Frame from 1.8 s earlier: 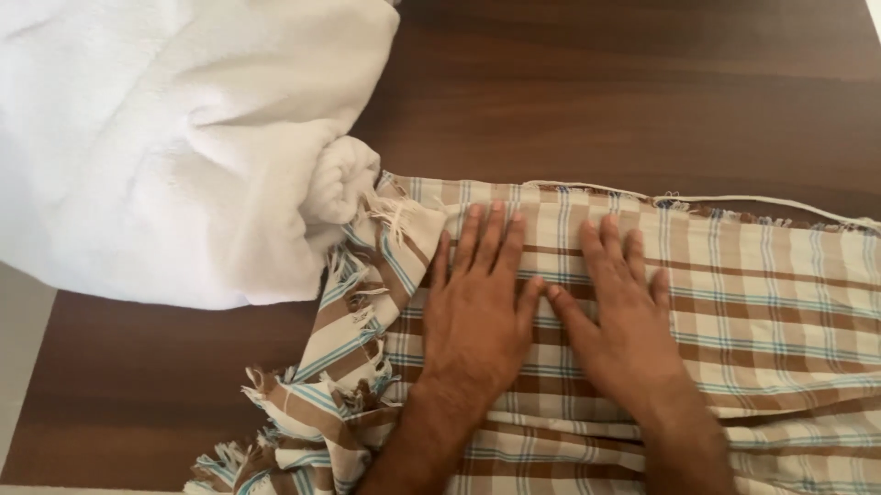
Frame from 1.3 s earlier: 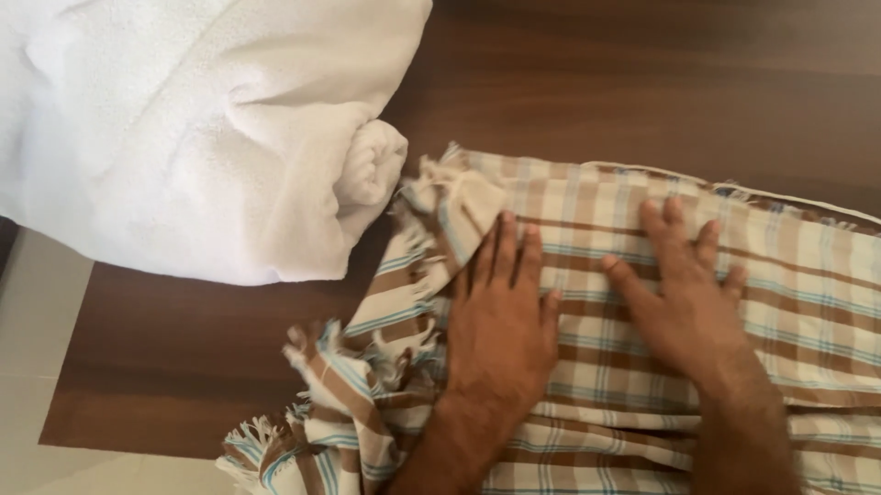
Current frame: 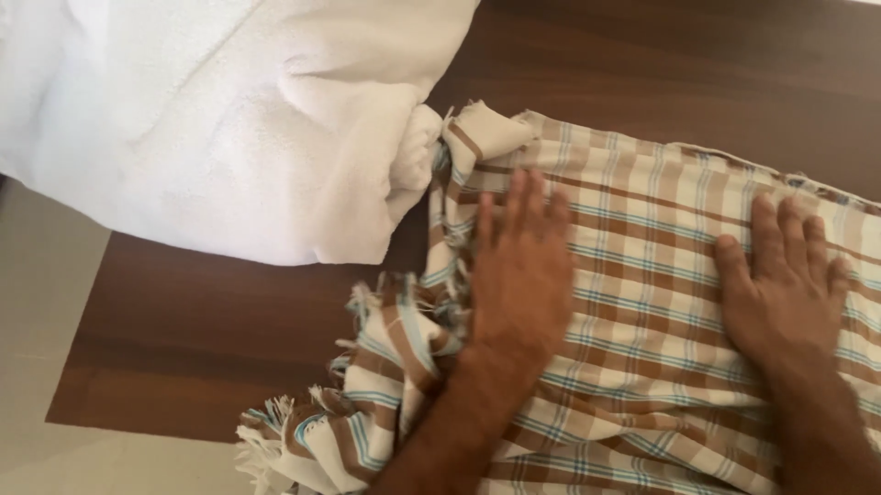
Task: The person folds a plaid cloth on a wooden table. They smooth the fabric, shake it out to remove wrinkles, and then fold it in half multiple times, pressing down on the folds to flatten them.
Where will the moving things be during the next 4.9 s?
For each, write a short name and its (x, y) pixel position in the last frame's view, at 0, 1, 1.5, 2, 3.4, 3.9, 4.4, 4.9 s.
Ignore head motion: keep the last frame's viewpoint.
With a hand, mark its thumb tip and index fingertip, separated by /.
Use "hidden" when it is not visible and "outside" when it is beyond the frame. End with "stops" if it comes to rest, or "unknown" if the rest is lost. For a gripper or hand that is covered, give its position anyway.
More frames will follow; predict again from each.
brown and cream plaid cloth with fringe: (633, 344) (624, 357) (613, 353) (611, 349) stops
left hand: (559, 254)/(551, 179) (598, 239)/(554, 181) (527, 208)/(477, 158) (574, 221)/(542, 159) (542, 204)/(524, 178) (563, 215)/(536, 159) (501, 191)/(468, 145) (599, 235)/(575, 179)
right hand: (726, 240)/(771, 202) (646, 236)/(681, 196) (642, 243)/(691, 206) (608, 234)/(646, 190) (661, 231)/(707, 206) (603, 237)/(642, 188) (660, 231)/(712, 199) (612, 240)/(626, 197)

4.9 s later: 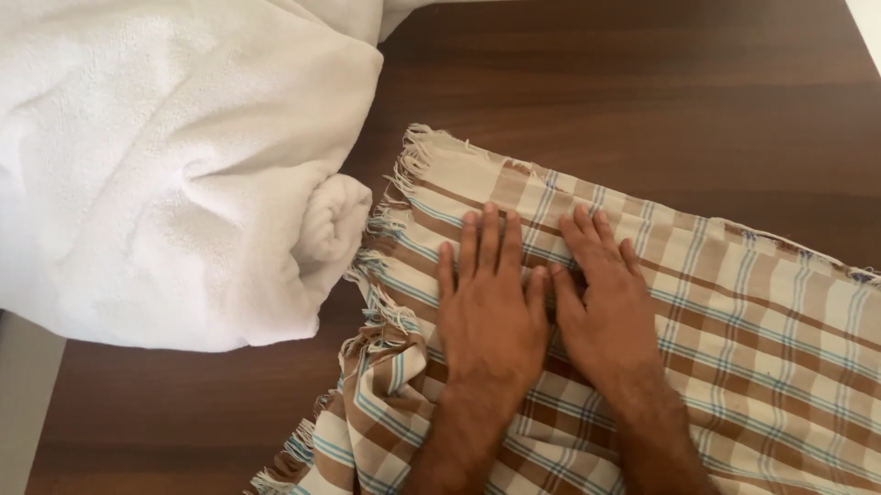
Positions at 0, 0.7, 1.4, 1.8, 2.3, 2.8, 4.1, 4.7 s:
brown and cream plaid cloth with fringe: (564, 385) (564, 375) (555, 374) (567, 369) (575, 328) (569, 320) (566, 306) (561, 321)
left hand: (538, 266)/(507, 212) (453, 235)/(400, 189) (536, 273)/(505, 213) (550, 272)/(517, 216) (554, 290)/(524, 232) (465, 252)/(424, 208) (456, 239)/(401, 192) (531, 287)/(508, 231)
right hand: (556, 266)/(565, 220) (585, 259)/(615, 210) (565, 302)/(590, 265) (561, 288)/(610, 231) (589, 255)/(603, 228) (566, 262)/(598, 211) (574, 246)/(626, 193) (544, 285)/(588, 232)

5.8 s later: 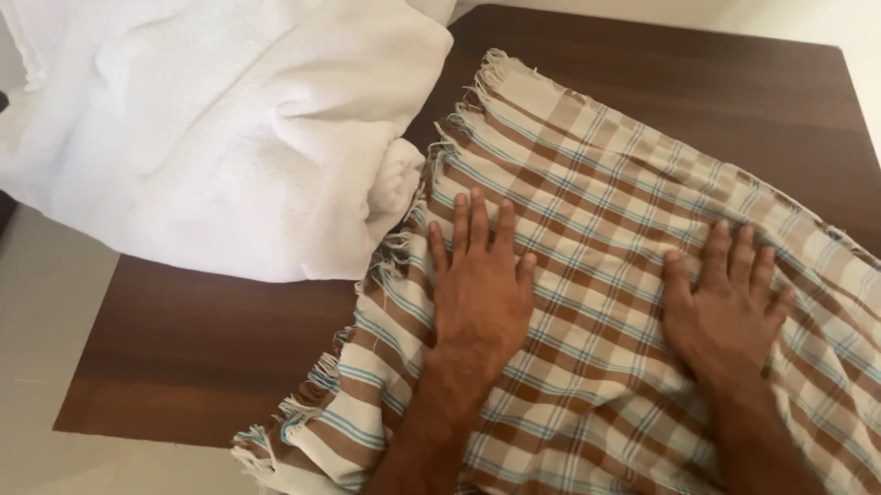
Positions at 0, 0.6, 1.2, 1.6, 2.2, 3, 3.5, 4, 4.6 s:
brown and cream plaid cloth with fringe: (599, 309) (608, 290) (613, 309) (615, 322) (601, 309) (618, 310) (613, 307) (616, 310) (607, 311)
left hand: (530, 253)/(501, 198) (541, 260)/(516, 209) (532, 261)/(507, 199) (533, 276)/(510, 211) (500, 291)/(478, 227) (532, 239)/(513, 186) (498, 216)/(468, 167) (561, 248)/(555, 200) (498, 218)/(471, 170)
right hand: (674, 254)/(727, 223) (686, 204)/(724, 162) (693, 198)/(746, 157) (658, 221)/(728, 179) (614, 295)/(685, 267) (587, 268)/(629, 231) (619, 258)/(667, 229) (568, 262)/(587, 219) (610, 263)/(655, 229)

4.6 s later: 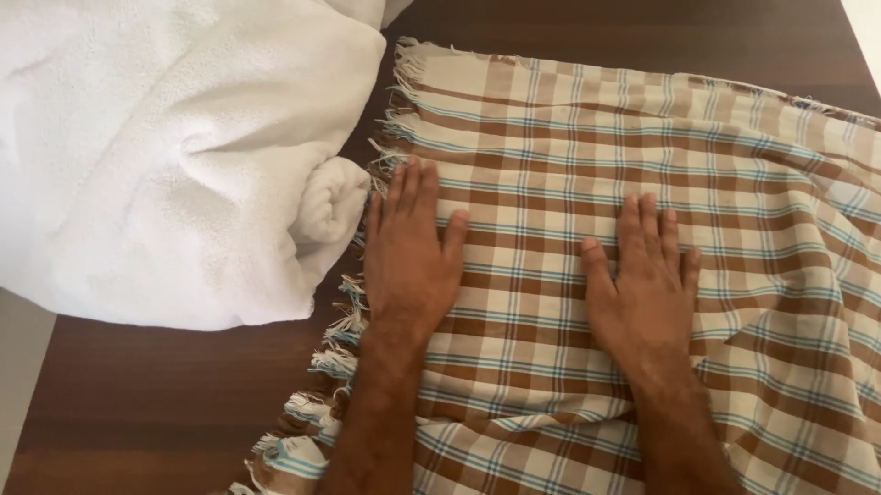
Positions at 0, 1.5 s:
left hand: (462, 211)/(428, 162) (532, 284)/(513, 220)
right hand: (590, 242)/(634, 199) (539, 271)/(560, 218)

